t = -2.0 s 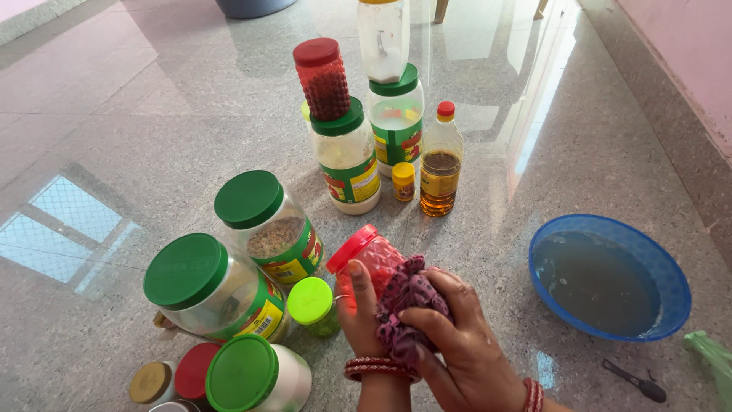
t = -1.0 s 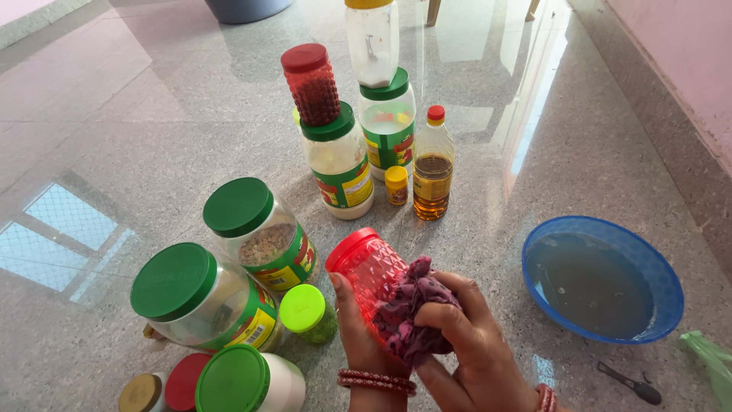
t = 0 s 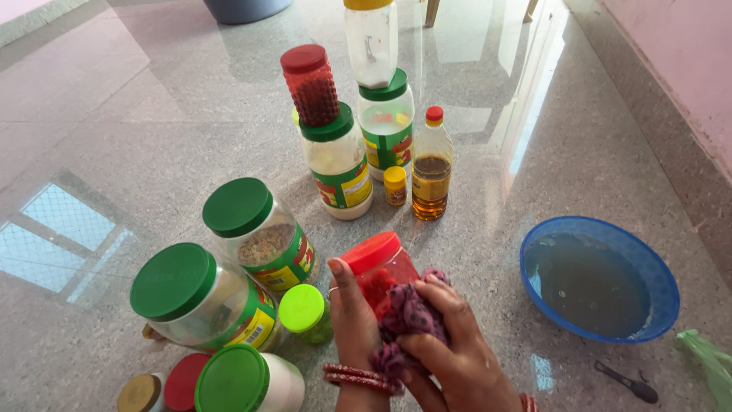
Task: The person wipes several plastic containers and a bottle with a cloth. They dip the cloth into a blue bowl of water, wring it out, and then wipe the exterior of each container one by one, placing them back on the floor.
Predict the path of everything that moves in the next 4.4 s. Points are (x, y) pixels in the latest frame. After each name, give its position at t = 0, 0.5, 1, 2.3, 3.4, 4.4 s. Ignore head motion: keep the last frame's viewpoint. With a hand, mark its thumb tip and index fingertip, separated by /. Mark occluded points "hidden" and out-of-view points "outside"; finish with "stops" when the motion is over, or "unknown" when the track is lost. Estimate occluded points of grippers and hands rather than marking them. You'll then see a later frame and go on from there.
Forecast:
small bright red plastic jar: (383, 278) (445, 320) (435, 314) (382, 308) (409, 285) (421, 297)
purple patterned cloth: (409, 324) (449, 243) (439, 260) (410, 325) (481, 230) (439, 283)
left hand: (326, 262)/(376, 257) (367, 270)/(437, 256) (407, 264)/(418, 263) (345, 293)/(393, 274) (450, 301)/(372, 248) (455, 306)/(408, 258)
right hand: (399, 365)/(402, 338) (464, 221)/(446, 212) (441, 266)/(450, 231) (428, 305)/(412, 275) (482, 233)/(485, 233) (450, 307)/(447, 296)

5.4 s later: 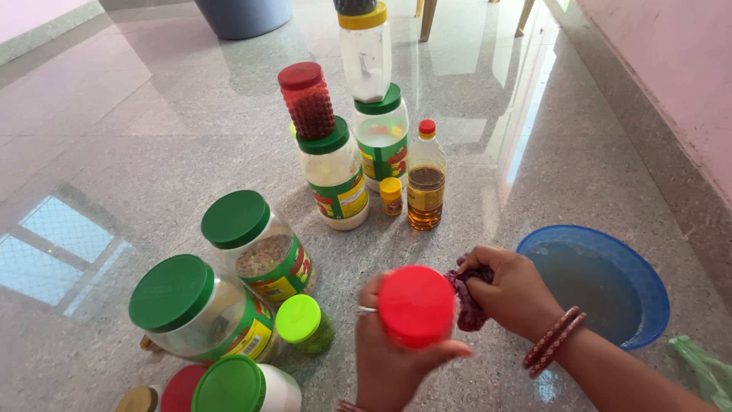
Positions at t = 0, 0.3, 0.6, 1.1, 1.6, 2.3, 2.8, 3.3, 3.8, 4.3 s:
small bright red plastic jar: (415, 309) (388, 311) (415, 323) (400, 335) (406, 293) (342, 289) (335, 277) stops
dark red textured jar with red lid: (307, 102) (307, 102) (307, 102) (307, 102) (307, 102) (307, 102) (307, 102) (310, 98) (303, 97) (378, 143)
purple patterned cloth: (469, 294) (422, 306) (443, 302) (451, 336) (456, 302) (437, 291) (439, 266) (434, 231) (440, 178) outside
left hand: (467, 355)/(404, 281) (354, 321)/(355, 276) (394, 307)/(383, 277) (362, 320)/(347, 294) (427, 307)/(378, 277) (339, 292)/(323, 255) (372, 279)/(323, 232) (333, 85)/(258, 48) (321, 88)/(284, 71) (346, 78)/(329, 91)
right hand: (467, 276)/(463, 272) (422, 318)/(427, 298) (443, 292)/(437, 272) (443, 308)/(418, 321) (456, 287)/(447, 285) (441, 271)/(438, 261) (452, 245)/(446, 238) (449, 230)/(452, 207) (455, 161)/(457, 140) outside

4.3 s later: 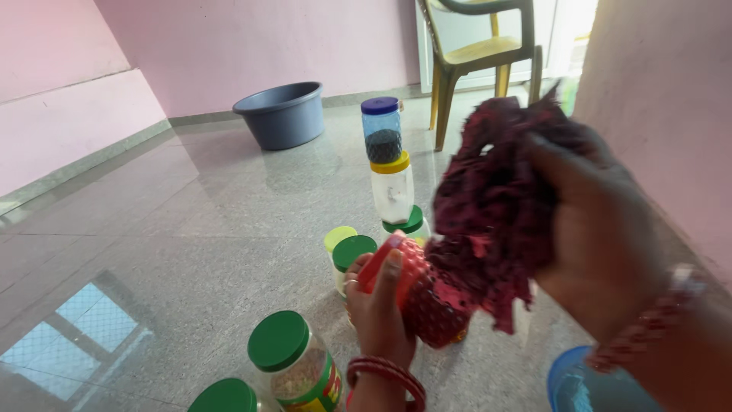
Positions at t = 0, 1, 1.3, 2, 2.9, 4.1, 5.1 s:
dark red textured jar with red lid: (415, 290) (427, 341) (399, 328) (479, 348) (459, 325) (491, 348) (475, 349)
purple patterned cloth: (500, 206) (442, 276) (424, 350) (543, 367) (511, 377) outside (552, 404)
left hand: (392, 252)/(374, 249) (398, 305)/(379, 283) (375, 293)/(391, 285) (469, 312)/(429, 289) (452, 303)/(443, 282) (476, 327)/(470, 294) (457, 336)/(447, 297)
right hand: (536, 144)/(520, 130) (447, 286)/(434, 281) (441, 403)/(424, 366) (493, 287)/(475, 282) (501, 336)/(498, 291) (519, 291)/(472, 309) (514, 295)/(494, 321)

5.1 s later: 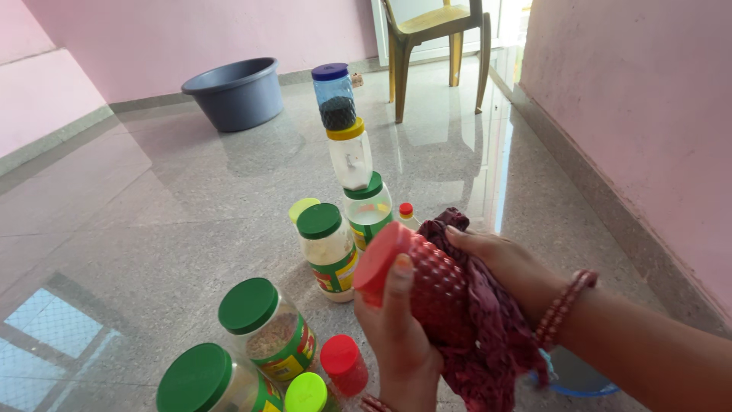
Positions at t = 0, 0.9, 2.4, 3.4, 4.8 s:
dark red textured jar with red lid: (421, 280) (375, 263) (413, 295) (442, 308) (449, 321)
purple patterned cloth: (486, 320) (472, 305) (415, 272) (463, 314) (475, 336)
left hand: (400, 263)/(394, 236) (327, 251)/(332, 223) (464, 307)/(414, 256) (487, 326)/(427, 270) (493, 334)/(435, 281)
right hand: (455, 234)/(440, 259) (453, 253)/(436, 265) (426, 307)/(417, 287) (440, 278)/(437, 269) (438, 286)/(437, 278)

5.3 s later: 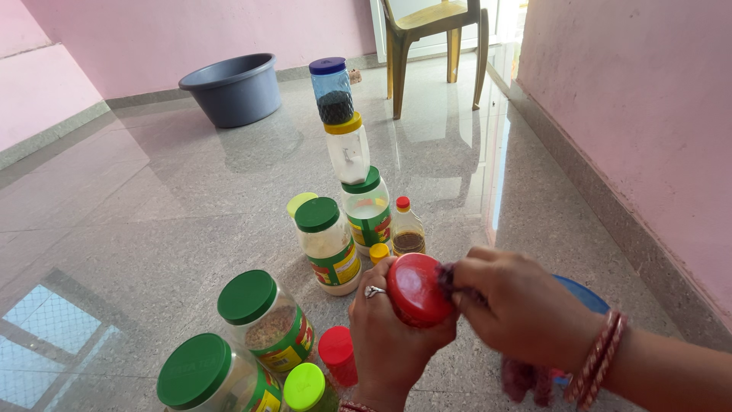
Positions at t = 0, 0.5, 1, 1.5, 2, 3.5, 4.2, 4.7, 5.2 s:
dark red textured jar with red lid: (421, 295) (437, 301) (441, 306) (426, 289) (462, 317) (428, 299) (459, 303) (424, 304) (412, 283)
purple patterned cloth: (492, 326) (490, 320) (475, 326) (443, 295) (526, 352) (462, 317) (517, 324) (484, 325) (420, 283)
left hand: (456, 307)/(397, 262) (464, 319)/(408, 263) (476, 320)/(422, 269) (457, 309)/(399, 256) (484, 337)/(428, 255) (463, 337)/(375, 233) (491, 341)/(428, 238) (455, 295)/(394, 257) (379, 275)/(382, 253)
right hand: (457, 299)/(453, 290) (456, 282)/(457, 277) (450, 281)/(450, 273) (448, 331)/(439, 310) (444, 266)/(449, 269) (449, 322)/(442, 309) (477, 251)/(463, 269) (460, 259)/(452, 276) (423, 325)/(424, 308)

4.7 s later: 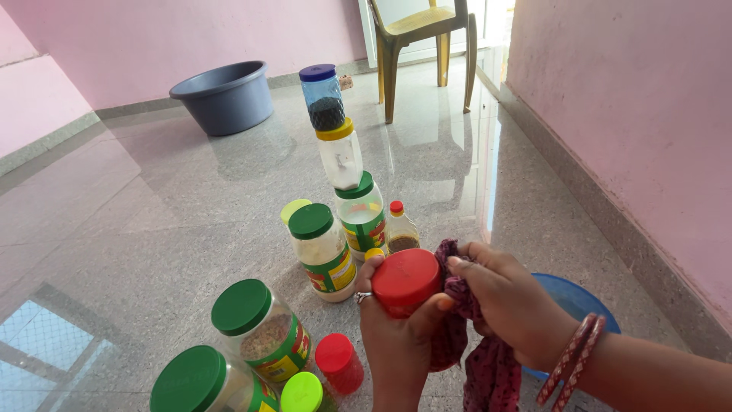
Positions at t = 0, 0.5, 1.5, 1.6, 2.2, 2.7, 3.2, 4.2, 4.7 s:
dark red textured jar with red lid: (420, 307) (407, 286) (436, 308) (433, 318) (463, 337) (415, 331) (433, 339) (434, 321) (439, 260)
purple patterned cloth: (480, 326) (414, 286) (502, 250) (512, 212) (447, 240) (468, 292) (471, 293) (443, 307) (481, 282)
left hand: (450, 297)/(389, 260) (373, 279)/(376, 256) (471, 303)/(409, 251) (470, 315)/(420, 268) (472, 347)/(466, 270) (407, 329)/(414, 270) (429, 343)/(444, 288) (476, 337)/(444, 290) (354, 241)/(366, 243)
right hand: (455, 260)/(447, 278) (419, 328)/(419, 311) (490, 191)/(474, 188) (509, 173)/(496, 139) (454, 241)/(451, 217) (475, 227)/(460, 218) (461, 298)/(447, 278) (437, 322)/(413, 263) (483, 238)/(481, 203)

